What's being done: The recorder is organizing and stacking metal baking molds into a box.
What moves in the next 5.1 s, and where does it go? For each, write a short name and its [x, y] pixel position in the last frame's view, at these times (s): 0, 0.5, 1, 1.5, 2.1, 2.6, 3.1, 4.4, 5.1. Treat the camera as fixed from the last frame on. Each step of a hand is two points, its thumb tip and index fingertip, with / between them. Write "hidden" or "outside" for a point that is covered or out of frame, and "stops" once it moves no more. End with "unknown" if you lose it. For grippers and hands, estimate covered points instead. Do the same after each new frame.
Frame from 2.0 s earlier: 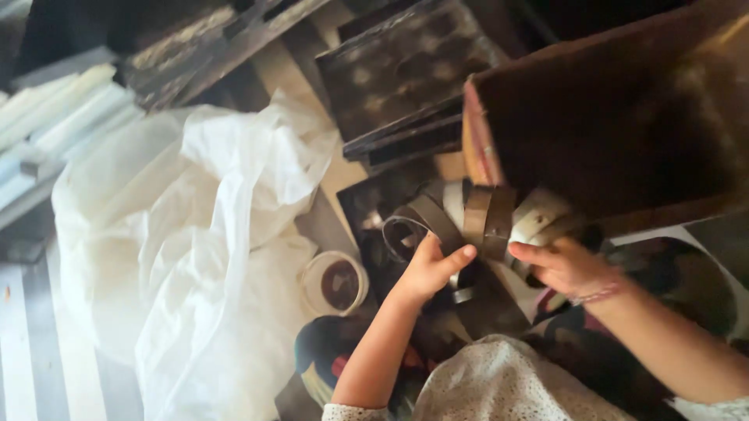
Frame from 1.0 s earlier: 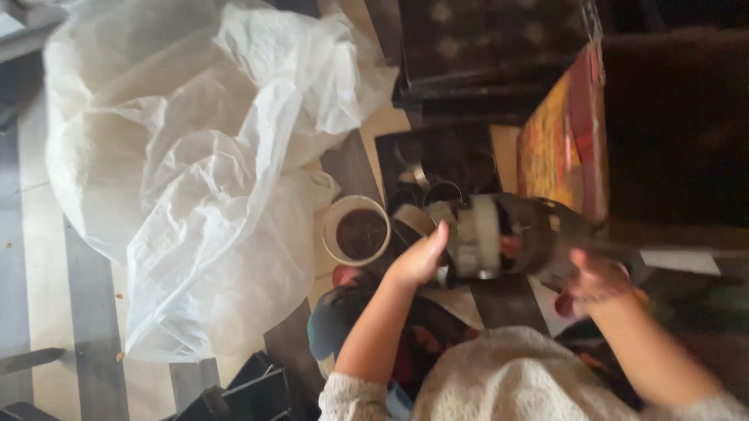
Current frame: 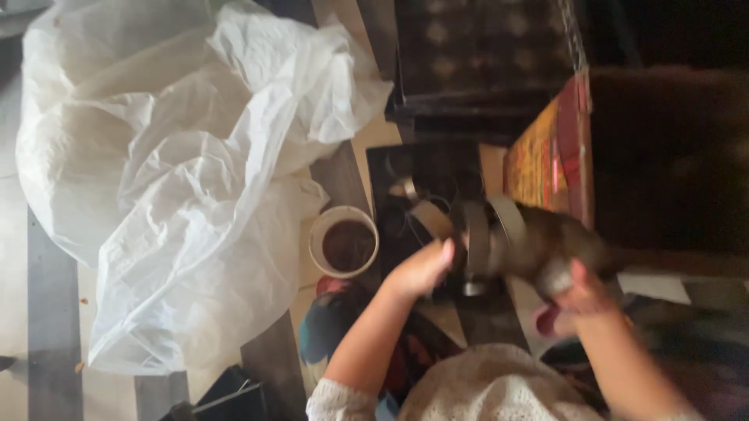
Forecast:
bunch of metal ring molds: [497, 240] [501, 234] [496, 236] [489, 221] [501, 232] [486, 222] [481, 215] [451, 215] [450, 206]
left hand: [451, 231]/[477, 226] [453, 230]/[474, 235] [447, 234]/[463, 242] [452, 234]/[470, 228] [460, 224]/[490, 220] [491, 247]/[483, 246] [480, 225]/[475, 238] [465, 218]/[464, 217] [471, 217]/[465, 207]
right hand: [560, 228]/[517, 217] [565, 255]/[543, 226] [558, 252]/[543, 224] [541, 257]/[524, 248] [559, 234]/[525, 228] [526, 220]/[522, 210] [510, 211]/[503, 216] [498, 241]/[511, 237] [511, 239]/[508, 232]

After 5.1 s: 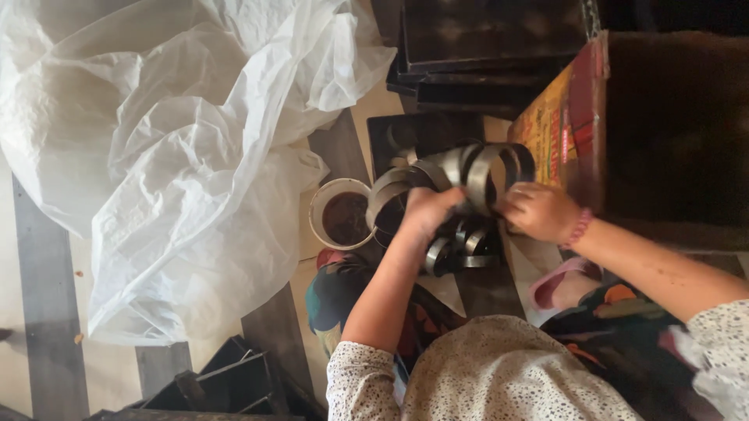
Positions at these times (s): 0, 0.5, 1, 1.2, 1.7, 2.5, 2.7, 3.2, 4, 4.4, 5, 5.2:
bunch of metal ring molds: [445, 182] [444, 184] [444, 188] [439, 186] [421, 185] [370, 173] [349, 161] [355, 149] [454, 167] [447, 177] [456, 173] [467, 176]
pair of metal ring molds: hidden hidden hidden [497, 178] [503, 171] [492, 186] [437, 229] [429, 220] hidden hidden hidden hidden
left hand: [466, 194]/[460, 184] [468, 195]/[460, 194] [470, 197]/[457, 198] [466, 193]/[447, 204] [462, 192]/[444, 209] [391, 158]/[379, 144] [351, 150]/[350, 144] [361, 135]/[361, 131] [480, 174]/[465, 158] [476, 181]/[469, 163] [491, 186]/[485, 177] [500, 183]/[491, 175]
right hand: [504, 218]/[501, 211] [495, 218]/[493, 211] [496, 220]/[494, 213] [470, 216]/[485, 215] [477, 219]/[482, 210] [471, 218]/[479, 220] [439, 248]/[438, 245] [438, 243]/[437, 243] [487, 189]/[491, 185] [518, 215]/[518, 206] [537, 218]/[538, 212] [511, 205]/[517, 202]

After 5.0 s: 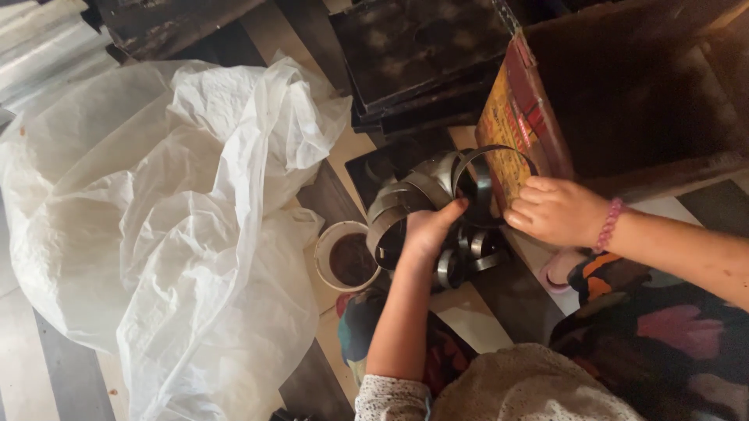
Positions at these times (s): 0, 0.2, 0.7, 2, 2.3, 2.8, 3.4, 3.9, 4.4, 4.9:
bunch of metal ring molds: [427, 199] [439, 198] [434, 197] [420, 218] [432, 214] [419, 214] [425, 212] [438, 215] stops
left hand: [462, 201]/[456, 195] [469, 196]/[461, 191] [469, 197]/[457, 203] [434, 209]/[433, 197] [445, 212]/[436, 201] [430, 213]/[432, 204] [456, 215]/[449, 199] [461, 216]/[456, 199] [476, 209]/[473, 197] [470, 205]/[468, 191]
right hand: [512, 219]/[512, 213] [487, 213]/[492, 209] [492, 214]/[496, 210] [458, 233]/[478, 227] [451, 221]/[465, 213] [455, 237]/[472, 231] [467, 233]/[489, 226] [473, 251]/[486, 241] [487, 245]/[510, 245] [491, 243]/[513, 234]

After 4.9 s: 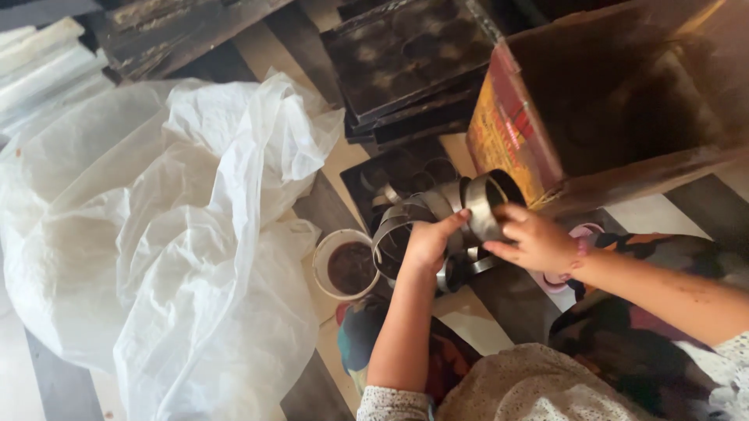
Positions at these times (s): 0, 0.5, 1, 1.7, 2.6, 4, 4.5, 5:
bunch of metal ring molds: [435, 222] [427, 223] [423, 222] [430, 227] [424, 227] [391, 216] [329, 243] [334, 226]
small stack of metal ring molds: [491, 205] [504, 209] [502, 207] [505, 224] [511, 217] [468, 192] [461, 163] [421, 172]
left hand: [465, 213]/[462, 200] [461, 211]/[461, 199] [456, 217]/[456, 202] [470, 226]/[465, 211] [461, 220]/[463, 210] [426, 203]/[426, 195] [325, 212]/[329, 205] [328, 212]/[338, 203]
right hand: [488, 250]/[509, 240] [482, 250]/[483, 229] [486, 251]/[483, 234] [481, 264]/[483, 256] [495, 253]/[481, 244] [452, 234]/[444, 212] [445, 198]/[467, 197] [421, 192]/[427, 186]

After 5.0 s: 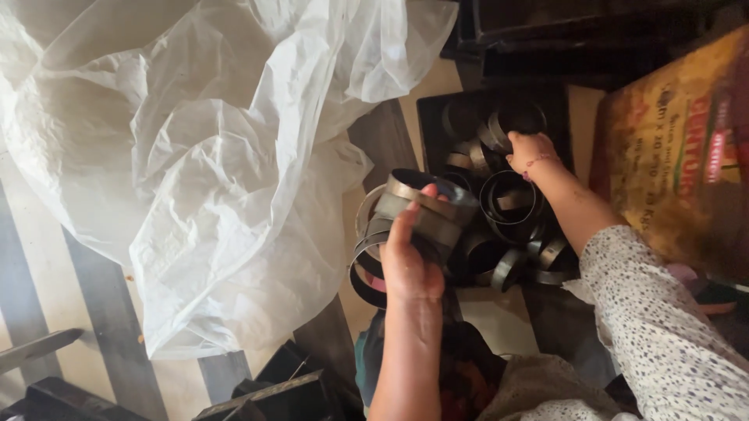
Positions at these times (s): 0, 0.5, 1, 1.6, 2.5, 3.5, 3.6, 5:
bunch of metal ring molds: [410, 225] [424, 218] [441, 235] [466, 231] [473, 221] [468, 237] [468, 234] [481, 225]
small stack of metal ring molds: [515, 126] [499, 133] hidden hidden hidden hidden hidden hidden
left hand: [408, 205]/[421, 189] [444, 197]/[450, 178] [476, 225]/[474, 208] [513, 249]/[508, 232] [527, 235]/[516, 215] [498, 220]/[506, 215] [509, 214]/[511, 215] [539, 229]/[533, 216]
right hand: [504, 154]/[514, 147] [490, 157]/[481, 150] [508, 268]/[510, 260] [522, 264]/[533, 258] [523, 257]/[537, 251] [515, 275]/[518, 255] [510, 281]/[509, 265] [509, 278]/[509, 261]

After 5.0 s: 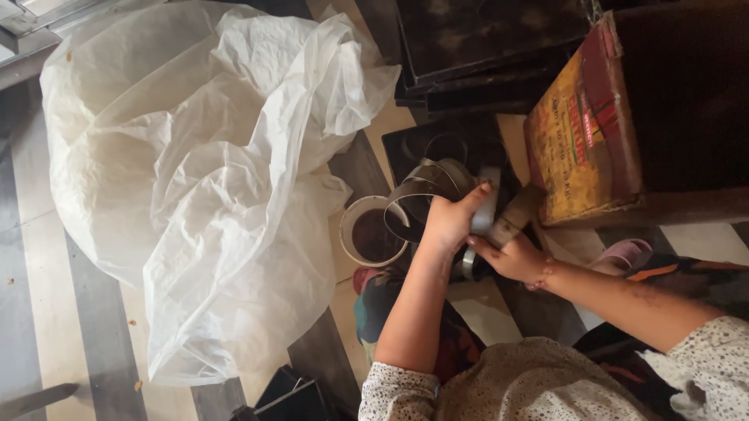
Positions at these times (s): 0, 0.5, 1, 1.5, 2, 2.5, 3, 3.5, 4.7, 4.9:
bunch of metal ring molds: [442, 196] [444, 195] [441, 194] [445, 193] [445, 192] [456, 191] [466, 204] [461, 204] [426, 191] [446, 183]
left hand: [480, 185]/[476, 180] [483, 188]/[476, 184] [469, 180]/[475, 173] [474, 184]/[481, 183] [475, 182]/[474, 182] [488, 192]/[485, 193] [481, 189]/[480, 189] [468, 184]/[471, 185] [442, 164]/[460, 170] [472, 179]/[483, 179]
right hand: [473, 242]/[471, 229] [480, 240]/[477, 227] [499, 219]/[495, 207] [497, 235]/[505, 237] [489, 237]/[497, 241] [488, 236]/[490, 222] [480, 251]/[482, 235] [481, 247]/[479, 236] [513, 219]/[508, 219] [494, 224]/[493, 207]

